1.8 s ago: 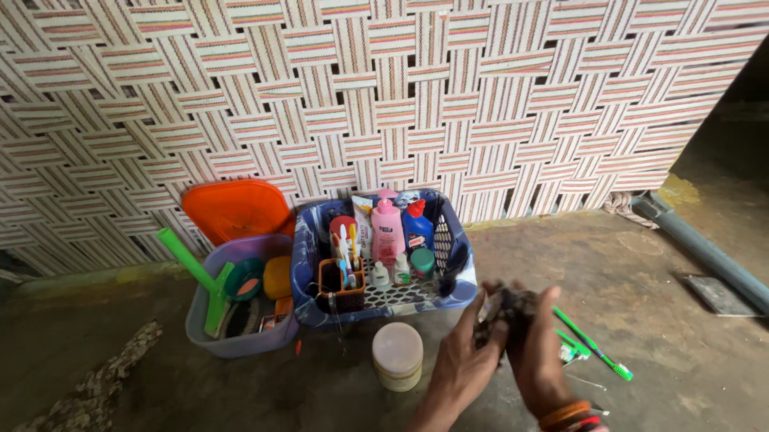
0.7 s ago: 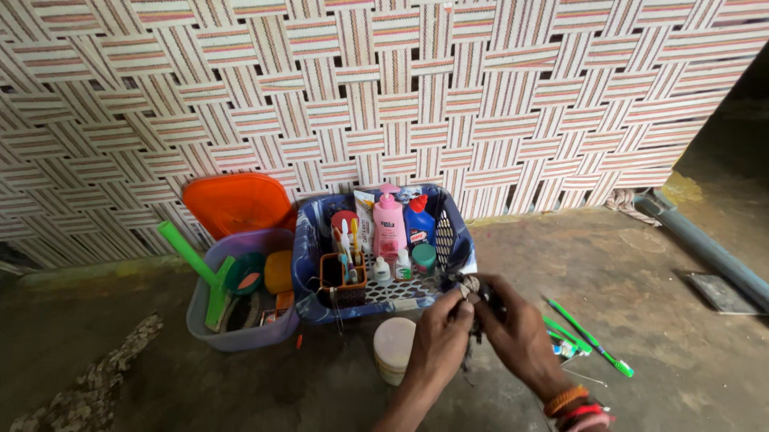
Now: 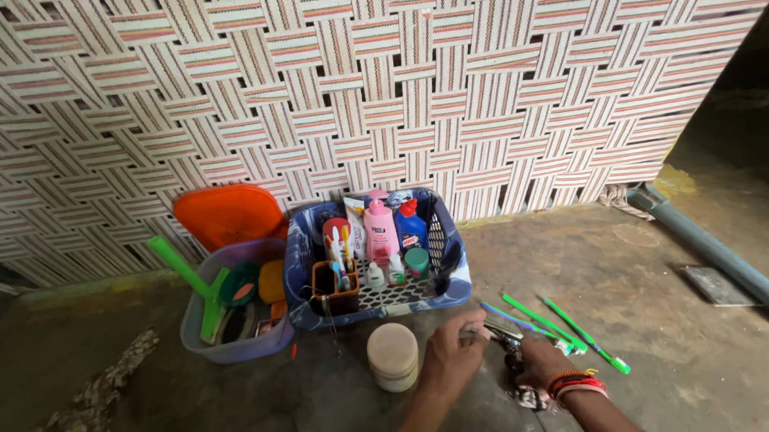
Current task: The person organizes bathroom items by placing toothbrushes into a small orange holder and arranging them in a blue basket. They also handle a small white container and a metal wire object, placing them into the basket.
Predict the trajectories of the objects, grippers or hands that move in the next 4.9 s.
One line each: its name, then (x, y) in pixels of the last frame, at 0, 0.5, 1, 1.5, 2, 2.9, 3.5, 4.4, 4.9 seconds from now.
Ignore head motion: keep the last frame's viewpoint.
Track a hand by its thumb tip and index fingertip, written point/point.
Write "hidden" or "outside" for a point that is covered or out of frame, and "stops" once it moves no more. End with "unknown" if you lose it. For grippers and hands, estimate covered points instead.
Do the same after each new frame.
dark patterned cloth rag: (524, 378) (498, 330) (509, 316) (473, 317) (470, 318) (517, 320) (514, 309) (493, 350) (491, 332)
U-shaped metal tongue cleaner: (506, 370) (484, 345) (461, 320) (430, 318) (448, 313) (483, 303) (483, 292) (452, 314) (470, 302)
left hand: (485, 332)/(478, 314) (432, 316)/(422, 290) (436, 339)/(439, 344) (405, 323)/(405, 328) (436, 325)/(438, 321) (438, 315)/(441, 328) (440, 329)/(438, 329) (427, 315)/(426, 318) (446, 309)/(452, 327)
right hand: (520, 379)/(525, 353) (490, 334)/(490, 305) (507, 316)/(505, 287) (481, 327)/(467, 298) (456, 320)/(465, 297) (532, 285)/(516, 300) (520, 285)/(521, 279) (488, 310)/(484, 302) (503, 295)/(485, 305)

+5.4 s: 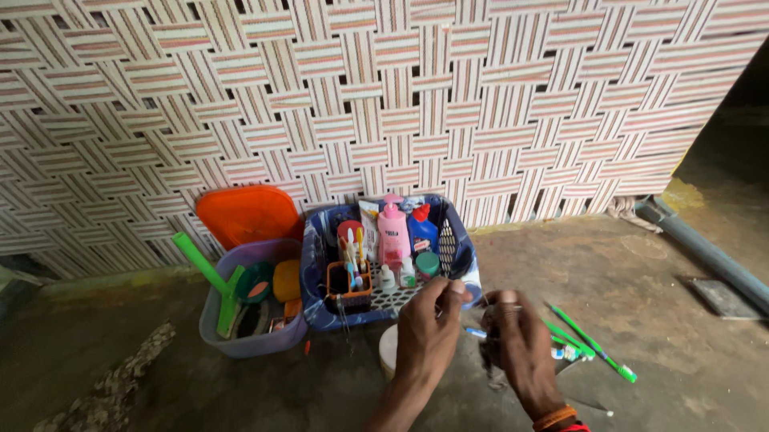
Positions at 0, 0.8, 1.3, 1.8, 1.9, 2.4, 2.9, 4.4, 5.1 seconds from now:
dark patterned cloth rag: (491, 342) (497, 336) (498, 320) (525, 331) (523, 332) (529, 324) (541, 369) (477, 317) (489, 319)
U-shaped metal tongue cleaner: (483, 305) hidden hidden hidden (337, 285) (321, 302) (327, 313) stops
U-shaped metal tongue cleaner: (573, 396) (573, 396) (573, 396) hidden hidden hidden hidden (461, 325) (473, 323)
left hand: (458, 285)/(458, 295) (493, 326)/(492, 321) (499, 327)/(493, 331) (371, 298)/(376, 295) (330, 279)/(336, 278) (323, 274)/(310, 269) (449, 323)/(439, 308) (450, 327)/(450, 333) (480, 329)/(459, 293)
right hand: (512, 293)/(491, 304) (514, 280)/(497, 304) (515, 292)/(496, 318) (557, 279)/(521, 302) (553, 280)/(517, 303) (548, 272)/(523, 298) (549, 385)/(554, 367) (480, 303)/(478, 314) (503, 293)/(493, 318)

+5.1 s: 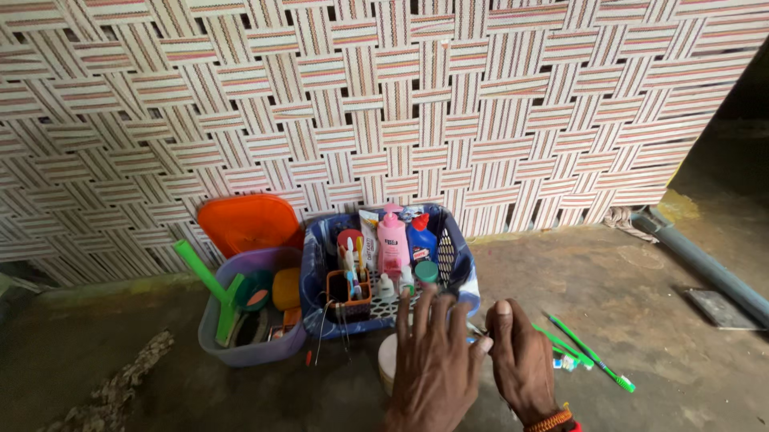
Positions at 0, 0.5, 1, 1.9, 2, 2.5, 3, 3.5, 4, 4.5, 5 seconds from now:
dark patterned cloth rag: (491, 326) (504, 339) (498, 326) (520, 338) (521, 331) (494, 331) (511, 333) (491, 336) (504, 338) (524, 306) (563, 367)
U-shaped metal tongue cleaner: (476, 330) (481, 344) (484, 340) (489, 333) (492, 333) (488, 324) (485, 315) (481, 306) (341, 292) (337, 300) (346, 319)
left hand: (483, 337)/(461, 301) (460, 321)/(477, 343) (493, 336)/(487, 346) (471, 337)/(461, 346) (466, 337)/(456, 343) (485, 340)/(475, 346) (452, 332)/(449, 341) (475, 306)/(474, 318) (337, 277)/(345, 281) (336, 280)/(327, 278) (456, 322)/(444, 309)
right hand: (506, 300)/(495, 325) (532, 298)/(508, 320) (517, 299)/(495, 315) (550, 288)/(524, 302) (539, 288)/(521, 302) (507, 303)/(494, 309) (535, 288)/(511, 302) (514, 293)/(488, 306) (516, 294)/(496, 311) (527, 275)/(518, 292) (565, 360)/(561, 347)

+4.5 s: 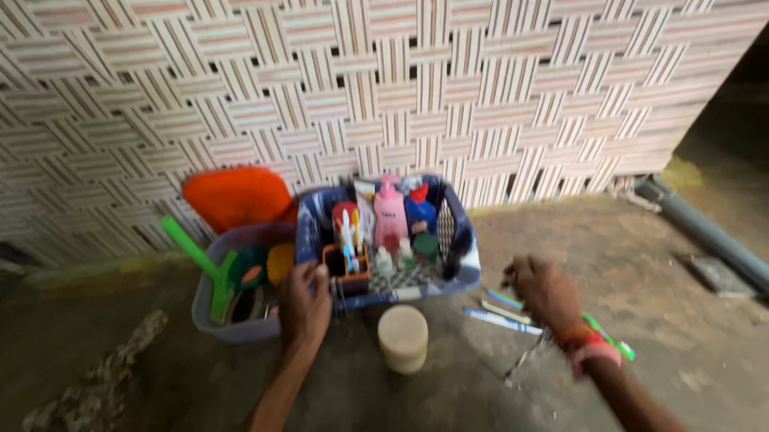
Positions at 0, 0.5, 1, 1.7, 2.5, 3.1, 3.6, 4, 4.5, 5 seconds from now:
dark patterned cloth rag: (517, 288) (555, 346) (554, 317) (490, 300) (476, 305) (450, 333) (444, 324) (461, 305) (538, 336) (532, 351)
U-shaped metal tongue cleaner: (324, 288) (337, 309) stops
blue and white toothbrush: (509, 323) (509, 323) (516, 304) (532, 270) (495, 271) (392, 248) (368, 266) (334, 250) (348, 260) (339, 249)
left hand: (323, 268)/(314, 266) (448, 308)/(436, 294) (466, 311)/(452, 292) (475, 313)/(472, 325) (461, 322)/(456, 323) (383, 227)/(395, 222) (361, 251)/(363, 247) (333, 247)/(328, 238) (335, 245)/(332, 238) (325, 234)/(322, 226)
right hand: (520, 257)/(511, 274) (557, 339)/(553, 327) (539, 305)/(537, 296) (519, 282)/(484, 285) (470, 299)/(462, 310) (444, 326)/(444, 313) (433, 333)/(438, 329) (450, 309)/(458, 306) (535, 341)/(540, 322) (539, 354)/(540, 344)

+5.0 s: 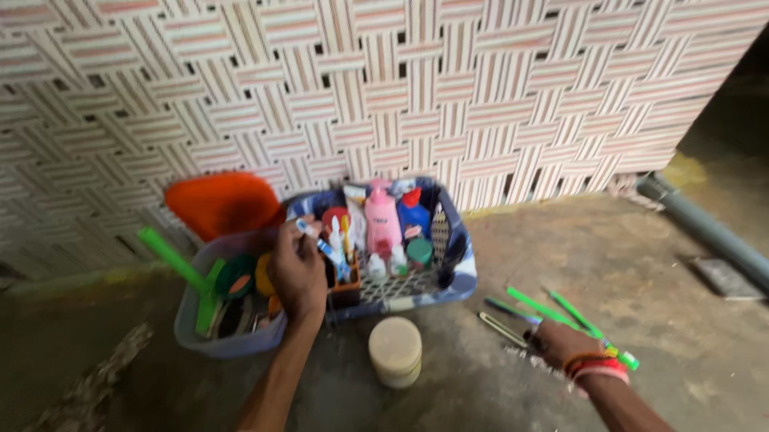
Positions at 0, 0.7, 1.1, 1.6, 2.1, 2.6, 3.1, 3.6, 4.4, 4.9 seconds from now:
dark patterned cloth rag: (536, 348) (515, 309) (501, 282) (498, 302) (446, 315) (459, 309) (459, 307) (460, 316) (546, 314) (510, 277)
dark green and white toothbrush: (514, 335) (480, 318) (526, 262) (513, 268) (433, 276) (446, 292) (452, 281) (341, 238) (347, 247) (347, 247)
purple and green toothbrush: (521, 314) (521, 314) (521, 314) (521, 314) (521, 314) (521, 314) (521, 314) (521, 314) (521, 314) (477, 282)
left hand: (312, 232)/(309, 223) (443, 309)/(434, 295) (482, 304)/(477, 321) (481, 323)/(469, 335) (448, 254)/(444, 251) (449, 272)/(445, 258) (454, 262)/(443, 258) (334, 215)/(328, 204) (423, 274)/(419, 253) (447, 285)/(437, 287)
right hand: (543, 352)/(544, 341) (530, 322)/(522, 296) (506, 270)/(484, 286) (485, 291)/(472, 313) (430, 329)/(433, 311) (442, 320)/(461, 300) (448, 310)/(464, 297) (453, 318)/(460, 306) (547, 318)/(549, 305) (513, 280)/(504, 267)

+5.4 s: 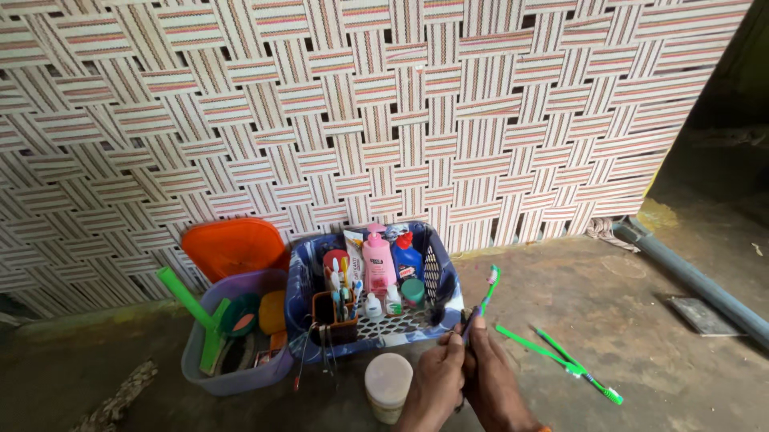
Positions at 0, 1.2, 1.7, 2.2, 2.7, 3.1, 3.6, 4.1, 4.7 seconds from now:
dark patterned cloth rag: (471, 342) (443, 343) (428, 348) (467, 317) (573, 358) (553, 343) (506, 317) (484, 333) (428, 385)
purple and green toothbrush: (479, 310) (421, 300) (344, 255) (356, 275) (346, 275) stops
bright green toothbrush: (540, 349) (540, 349) (540, 349) (540, 349) (535, 338) (513, 333) (501, 323) (482, 318) (399, 301)
left hand: (459, 338)/(468, 363) (408, 263)/(415, 260) (334, 234)/(337, 222) (344, 251)/(337, 232) (469, 311)/(463, 287) (467, 319)/(459, 293) (478, 362)/(472, 360) (461, 342)/(470, 371) (405, 264)/(416, 260)
right hand: (479, 319)/(451, 334) (430, 343)/(421, 348) (416, 352)/(425, 339) (461, 321)/(469, 321) (569, 363)/(575, 350) (559, 350)/(552, 329) (508, 301)/(486, 300) (473, 328)/(457, 323) (409, 391)/(407, 388)

